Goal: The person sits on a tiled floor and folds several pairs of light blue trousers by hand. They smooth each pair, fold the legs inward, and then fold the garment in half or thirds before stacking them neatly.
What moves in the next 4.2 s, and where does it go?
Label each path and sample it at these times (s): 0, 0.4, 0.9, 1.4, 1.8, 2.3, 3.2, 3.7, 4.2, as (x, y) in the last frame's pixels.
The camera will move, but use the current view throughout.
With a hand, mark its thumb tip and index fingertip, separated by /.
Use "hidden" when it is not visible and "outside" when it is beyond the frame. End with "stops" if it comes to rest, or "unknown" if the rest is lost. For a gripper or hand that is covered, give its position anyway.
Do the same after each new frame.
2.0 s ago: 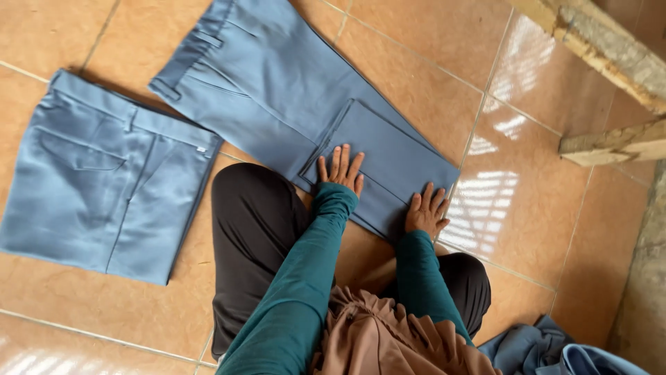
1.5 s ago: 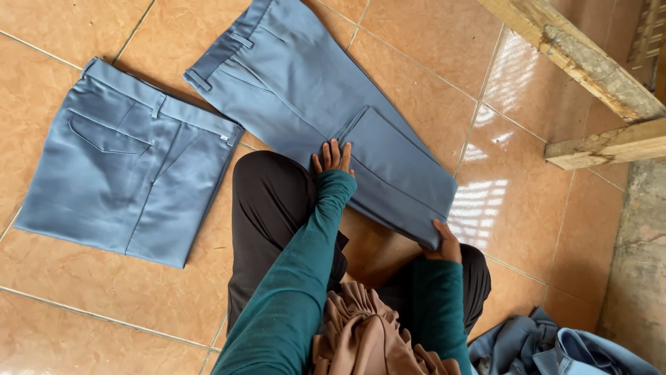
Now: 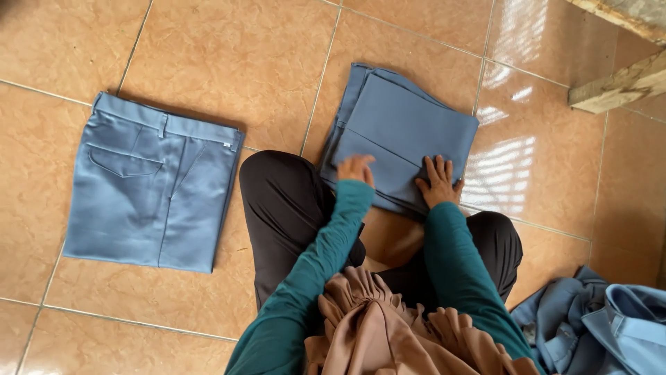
left hand: (371, 169)/(373, 159) (345, 158)/(345, 140) (381, 165)/(380, 143) (372, 163)/(367, 142) (372, 164)/(368, 142) (374, 161)/(373, 139) (378, 160)/(377, 139) (377, 153)/(375, 132) (374, 149)/(372, 128)
right hand: (417, 180)/(427, 157) (427, 180)/(441, 163) (399, 172)/(411, 152) (435, 178)/(456, 174) (397, 152)/(407, 136) (381, 136)/(392, 114) (431, 154)/(446, 142) (429, 164)/(444, 151) (429, 152)/(443, 141)

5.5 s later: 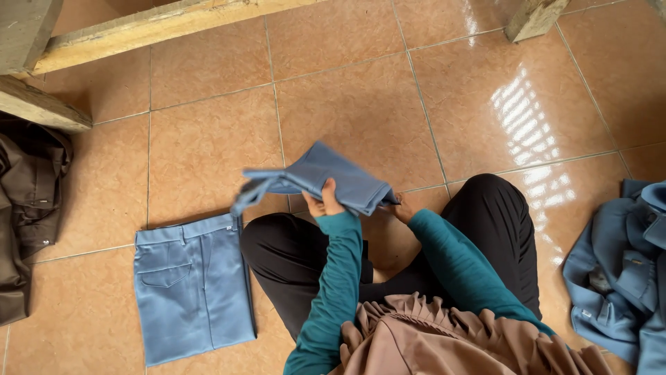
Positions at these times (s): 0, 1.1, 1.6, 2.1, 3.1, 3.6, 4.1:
light blue trousers: (325, 182) (358, 164) (366, 162) (362, 162) (362, 156) (361, 159) (357, 153)
left hand: (338, 174)/(312, 175) (319, 198)/(309, 180) (310, 182)/(306, 182) (304, 177)/(303, 178) (307, 188)/(299, 187) (308, 194)/(298, 190) (374, 190)/(358, 174)
right hand: (387, 204)/(381, 193) (409, 174)/(415, 172) (421, 165)/(426, 167) (413, 130)/(419, 134) (431, 219)/(442, 209) (429, 216)/(439, 206) (368, 183)/(369, 161)

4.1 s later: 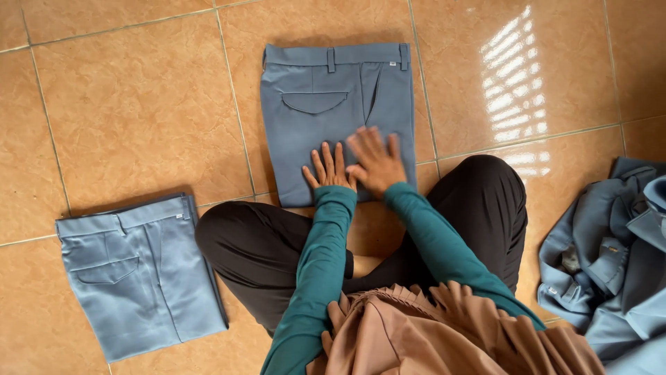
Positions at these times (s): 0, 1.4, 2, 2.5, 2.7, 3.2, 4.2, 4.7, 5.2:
light blue trousers: (338, 123) (342, 124) (341, 169) (108, 281) (127, 288) (148, 273) (139, 282) stops
left hand: (357, 166)/(339, 146) (364, 180)/(353, 191) (316, 213)/(309, 203) (145, 341)/(134, 336) (150, 344)/(145, 341) (183, 327)/(180, 336) (191, 207)/(165, 208) (292, 155)/(265, 140) (335, 142)/(314, 126)
right hand: (352, 164)/(354, 135) (401, 118)/(418, 109) (411, 102)/(411, 95) (117, 182)/(108, 157) (155, 216)/(172, 171) (195, 209)/(196, 176) (216, 177)/(218, 150) (309, 146)/(318, 124) (367, 132)/(376, 114)

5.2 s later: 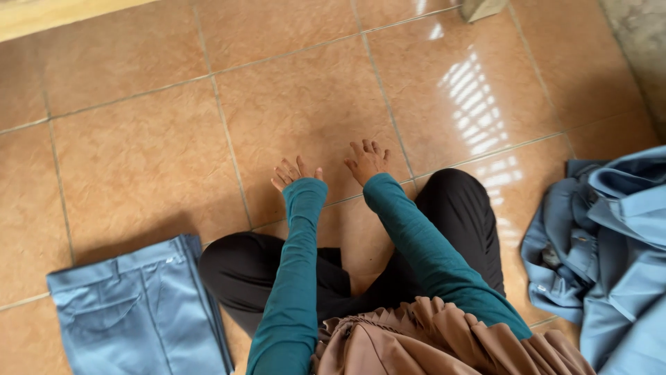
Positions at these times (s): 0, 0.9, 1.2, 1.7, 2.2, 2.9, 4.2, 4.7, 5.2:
light blue trousers: (630, 250) (630, 250) (630, 250) outside (649, 280) (646, 254) (552, 218) (567, 193) (523, 186)
left hand: (319, 169)/(299, 158) (506, 188)/(498, 168) (566, 202)/(576, 190) (627, 215)/(640, 191) (538, 176)/(554, 169) (506, 185)/(547, 153) (477, 119)/(453, 102) (504, 57)/(486, 61) (428, 83)/(403, 96)
right hand: (346, 157)/(352, 142) (510, 187)/(518, 183) (609, 229)/(610, 220) (659, 254)/outside (561, 221)/(567, 211) outside (509, 152)/(504, 141) (590, 95)/(581, 84) (503, 167)/(485, 152)

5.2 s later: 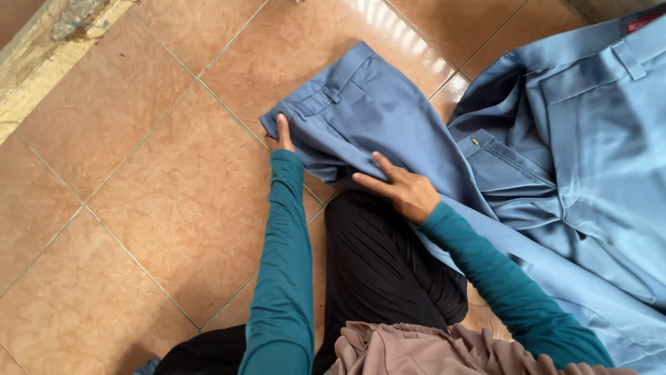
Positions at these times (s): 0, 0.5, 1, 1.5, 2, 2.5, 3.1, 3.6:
light blue trousers: (432, 172) (437, 183) (423, 177) (428, 183) (408, 170) (307, 188) (261, 219) (200, 262)
left hand: (281, 111)/(276, 125) (300, 127)/(288, 131) (277, 97)/(266, 113) (273, 114)/(286, 123) (269, 149)/(260, 160) (172, 247)/(174, 265) (256, 221)/(253, 210) (195, 261)/(183, 247)
right hand: (384, 183)/(358, 176) (380, 194)/(387, 185) (398, 218)/(400, 209) (347, 190)/(338, 174) (350, 183)/(350, 173) (255, 233)/(238, 210) (291, 205)/(295, 193) (264, 243)/(254, 223)

